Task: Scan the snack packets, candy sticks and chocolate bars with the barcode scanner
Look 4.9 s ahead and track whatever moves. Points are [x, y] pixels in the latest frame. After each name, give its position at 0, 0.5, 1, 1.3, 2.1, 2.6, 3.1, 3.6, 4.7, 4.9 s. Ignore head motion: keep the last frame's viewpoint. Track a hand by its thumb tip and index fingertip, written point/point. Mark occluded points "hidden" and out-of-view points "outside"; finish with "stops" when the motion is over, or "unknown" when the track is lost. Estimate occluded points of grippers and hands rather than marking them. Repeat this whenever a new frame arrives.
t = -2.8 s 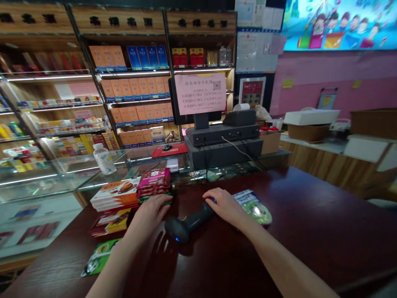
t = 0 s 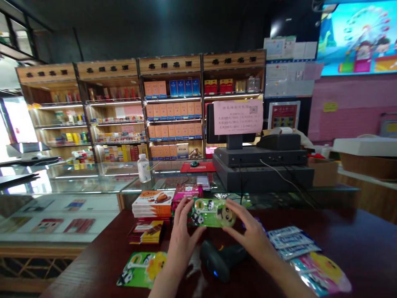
left hand: [199, 223]/[194, 202] [204, 228]/[200, 206] [204, 228]/[201, 206] [205, 230]/[201, 207] [204, 228]/[201, 208] [205, 229]/[202, 208] [201, 226]/[198, 208] [200, 225]/[196, 206] [201, 227]/[190, 201] [202, 229]/[189, 199]
right hand: [227, 225]/[225, 204] [235, 229]/[233, 207] [237, 227]/[238, 206] [236, 227]/[239, 205] [236, 227]/[240, 205] [236, 226]/[240, 205] [238, 226]/[240, 205] [238, 226]/[241, 205] [238, 218]/[233, 213] [237, 219]/[231, 212]

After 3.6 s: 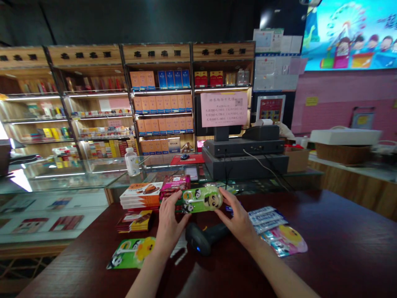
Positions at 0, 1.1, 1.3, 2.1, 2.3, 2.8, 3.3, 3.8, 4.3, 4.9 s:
green panda lollipop packet: [202, 199] [202, 200] [200, 204] [200, 205] [199, 203] [182, 197] [179, 196] stops
black handheld barcode scanner: [205, 238] [205, 238] [205, 238] [205, 238] [205, 238] [205, 239] [204, 237] [200, 229] [203, 221] [201, 225]
left hand: [185, 211]/[181, 193] [186, 213]/[175, 189] [187, 214]/[174, 188] [189, 217]/[184, 193] [188, 216]/[180, 193] [175, 209]/[167, 192] [172, 208]/[165, 195] stops
right hand: [219, 209]/[221, 190] [218, 202]/[216, 198] [217, 202]/[214, 198] [219, 201]/[213, 195] [218, 204]/[213, 193] [221, 252]/[207, 225] [217, 244]/[202, 222] [216, 234]/[202, 214] [215, 230]/[204, 207] [213, 234]/[202, 212]

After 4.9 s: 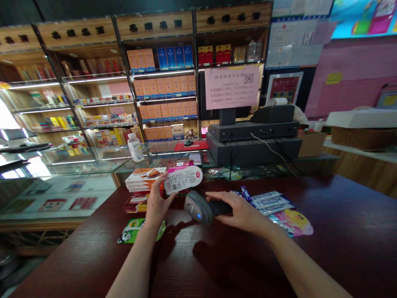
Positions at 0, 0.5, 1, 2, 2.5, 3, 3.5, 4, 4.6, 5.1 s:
green panda lollipop packet: [183, 180] [182, 179] [183, 178] [205, 187] [200, 188] [202, 188] [193, 193] [183, 191] [154, 199] [141, 220]
black handheld barcode scanner: [205, 208] [206, 209] [210, 221] [212, 225] stops
left hand: [175, 191]/[166, 178] [175, 191]/[165, 178] [177, 191]/[165, 179] [195, 200]/[188, 184] [190, 197]/[189, 184] [186, 193]/[187, 189] [178, 194]/[176, 182] [170, 192]/[168, 180] [144, 199]/[142, 191] [131, 217]/[129, 213]
right hand: [217, 216]/[205, 195] [217, 217]/[206, 193] [224, 228]/[206, 204] [231, 189]/[221, 180] [230, 190]/[224, 188] [226, 186]/[224, 186] [212, 199]/[208, 186] [206, 202]/[202, 185] [176, 209]/[172, 190] [164, 226]/[159, 214]

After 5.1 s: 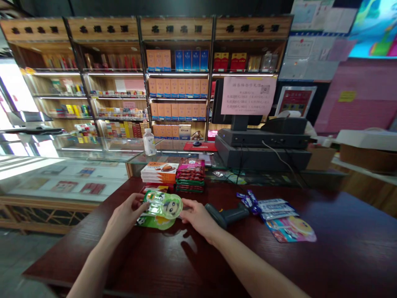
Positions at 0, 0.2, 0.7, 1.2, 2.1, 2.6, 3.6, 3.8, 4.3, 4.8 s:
green panda lollipop packet: [163, 204] [159, 210] [158, 214] [158, 215] stops
pink and blue duck lollipop packet: [292, 229] [292, 229] [292, 229] [292, 229] [292, 229] [292, 229] [292, 229] [292, 229] [298, 230] [303, 231]
left hand: [148, 203]/[145, 200] [145, 208]/[141, 206] [144, 212]/[141, 212] [143, 213]/[141, 207] [146, 206]/[146, 201] [183, 190]/[181, 183] [256, 209]/[259, 200] [272, 224]/[275, 213] [287, 238]/[279, 227] [292, 243]/[284, 225]
right hand: [179, 214]/[174, 204] [176, 217]/[169, 211] [173, 220]/[168, 215] [173, 221]/[168, 212] [177, 218]/[174, 205] [198, 203]/[193, 191] [275, 205]/[268, 197] [285, 211]/[277, 203] [291, 221]/[288, 209] [299, 227]/[297, 211]

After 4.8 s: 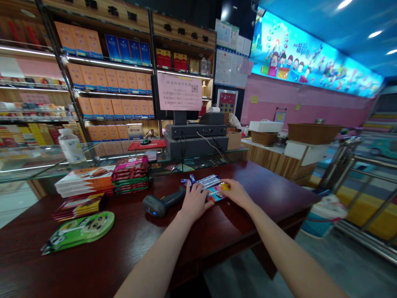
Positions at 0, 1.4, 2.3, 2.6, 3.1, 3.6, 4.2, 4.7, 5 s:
pink and blue duck lollipop packet: [218, 192] [151, 179] [150, 182] [148, 183] [148, 184] [152, 183] [148, 188] [143, 187] [136, 182]
left hand: [214, 203]/[210, 193] [147, 191]/[146, 174] [142, 198]/[137, 185] [140, 199]/[134, 182] [137, 197]/[137, 187] [142, 198]/[132, 177] [139, 199]/[135, 177] [139, 200]/[131, 178] [132, 197]/[121, 178]
right hand: [220, 191]/[220, 181] [176, 183]/[167, 165] [172, 186]/[173, 169] [171, 188]/[170, 172] [175, 183]/[172, 177] [175, 181]/[177, 184] [173, 183]/[175, 187] [170, 187]/[168, 178] [178, 198]/[167, 182]

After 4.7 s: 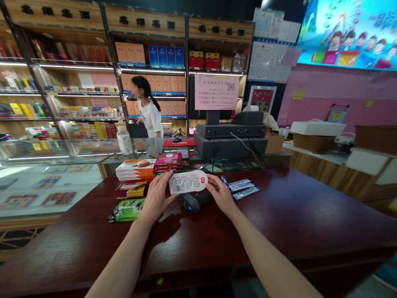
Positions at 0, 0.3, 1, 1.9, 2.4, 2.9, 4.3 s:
pink and blue duck lollipop packet: [188, 181] [181, 176] [175, 174] [175, 174] [175, 174] [176, 174] [185, 177]
left hand: [178, 193]/[173, 172] [172, 189]/[165, 171] [168, 186]/[160, 172] [166, 185]/[160, 171] [166, 186]/[160, 173] [168, 186]/[160, 174] [172, 188]/[170, 172]
right hand: [207, 185]/[204, 176] [212, 197]/[203, 180] [206, 202]/[196, 190] [202, 203]/[194, 191] [206, 204]/[193, 191] [213, 209]/[195, 197] [201, 177]/[200, 175]

